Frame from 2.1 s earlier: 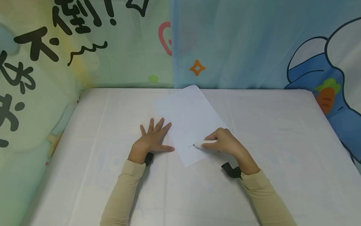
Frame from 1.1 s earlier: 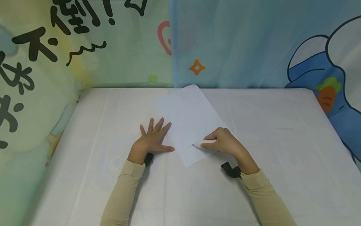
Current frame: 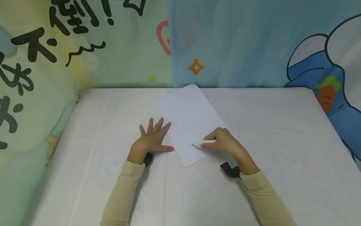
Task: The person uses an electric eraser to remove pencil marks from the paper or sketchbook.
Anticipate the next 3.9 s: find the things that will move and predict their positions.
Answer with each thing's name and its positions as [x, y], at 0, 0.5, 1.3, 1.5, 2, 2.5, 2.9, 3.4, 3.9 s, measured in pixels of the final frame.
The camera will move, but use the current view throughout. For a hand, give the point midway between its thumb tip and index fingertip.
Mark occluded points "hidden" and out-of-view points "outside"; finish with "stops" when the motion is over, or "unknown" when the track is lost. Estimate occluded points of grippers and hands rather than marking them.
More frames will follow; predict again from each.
white electric eraser: [204, 143] [204, 143] [205, 143] [206, 142] [205, 142] [208, 141] stops

